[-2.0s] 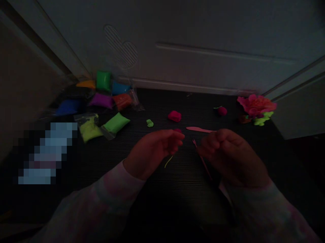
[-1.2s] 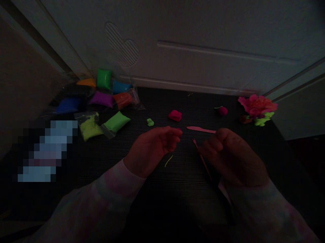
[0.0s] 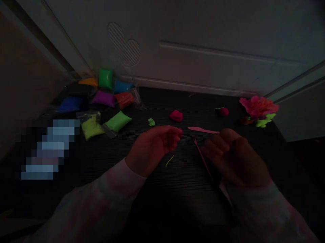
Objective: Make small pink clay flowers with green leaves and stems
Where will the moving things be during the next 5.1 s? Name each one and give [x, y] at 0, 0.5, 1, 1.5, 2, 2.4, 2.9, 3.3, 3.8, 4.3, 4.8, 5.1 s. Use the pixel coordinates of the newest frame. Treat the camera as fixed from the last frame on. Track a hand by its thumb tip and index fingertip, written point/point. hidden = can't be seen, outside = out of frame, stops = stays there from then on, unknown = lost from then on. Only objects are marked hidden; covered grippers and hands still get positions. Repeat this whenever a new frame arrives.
pink clay figure: [179, 132] [179, 132] [179, 132] [179, 132] [179, 132] [179, 133] [192, 144] [189, 146] [191, 147] [188, 144] stops
left hand: [169, 127]/[180, 132] [169, 127]/[180, 132] [170, 126]/[180, 131] [176, 130]/[182, 132] [181, 142]/[183, 122] [179, 138]/[183, 123] [202, 153]/[197, 128] [204, 156]/[199, 130] [201, 158]/[199, 129] [198, 154]/[196, 127] [196, 152]/[195, 127] [196, 152]/[195, 127]
right hand: [238, 140]/[231, 144] [240, 137]/[231, 144] [230, 138]/[224, 142] [232, 137]/[227, 140] [228, 133]/[225, 142] [216, 134]/[214, 141] [202, 140]/[201, 140] [201, 144]/[202, 142] [211, 144]/[207, 141] [204, 152]/[201, 145] [205, 148]/[203, 146] [202, 148]/[201, 146]

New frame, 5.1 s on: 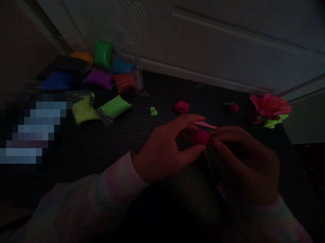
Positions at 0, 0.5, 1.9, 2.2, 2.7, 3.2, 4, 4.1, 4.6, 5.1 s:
pink clay figure: [202, 138] [202, 139] [206, 139] [206, 139] [205, 139] [205, 138] [199, 132] [198, 133] [187, 130] [187, 130]
thin pink sculpting stick: [209, 164] [209, 164] [209, 164] [209, 164] [209, 164] [209, 164] [209, 164] [209, 164] [209, 164] [215, 153]
left hand: [204, 149]/[207, 120] [204, 149]/[208, 121] [204, 138]/[209, 127] [204, 138]/[210, 127] [205, 138]/[209, 125] [204, 137]/[208, 126] [196, 131]/[200, 120] [196, 131]/[199, 121] [187, 134]/[193, 128] [186, 139]/[192, 124]
right hand: [212, 145]/[211, 143] [212, 145]/[212, 141] [218, 145]/[214, 136] [219, 147]/[216, 135] [217, 149]/[217, 134] [216, 150]/[213, 137] [232, 136]/[230, 127] [228, 136]/[226, 127] [200, 142]/[203, 145] [203, 144]/[204, 148]

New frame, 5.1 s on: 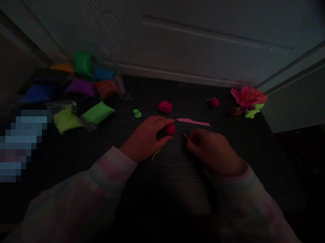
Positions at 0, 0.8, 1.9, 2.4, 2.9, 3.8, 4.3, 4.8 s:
thin pink sculpting stick: [192, 147] [190, 142] [192, 137] [195, 142] [193, 139] stops
pink clay bud with green stem: [214, 103] [214, 103] [214, 103] [214, 103] [214, 103] [214, 103] [214, 101] [242, 94]
left hand: [170, 137]/[175, 122] [175, 134]/[173, 123] [151, 107]/[156, 106] [160, 166]/[164, 163] [162, 183]/[169, 183] [163, 185]/[164, 185] [163, 185]/[163, 187] [163, 186]/[163, 188]
right hand: [188, 140]/[190, 144] [188, 138]/[186, 137] [187, 133]/[184, 130] [197, 140]/[196, 135] [173, 189]/[168, 179] [196, 157]/[192, 151] [212, 106]/[214, 108] [240, 104]/[239, 103]

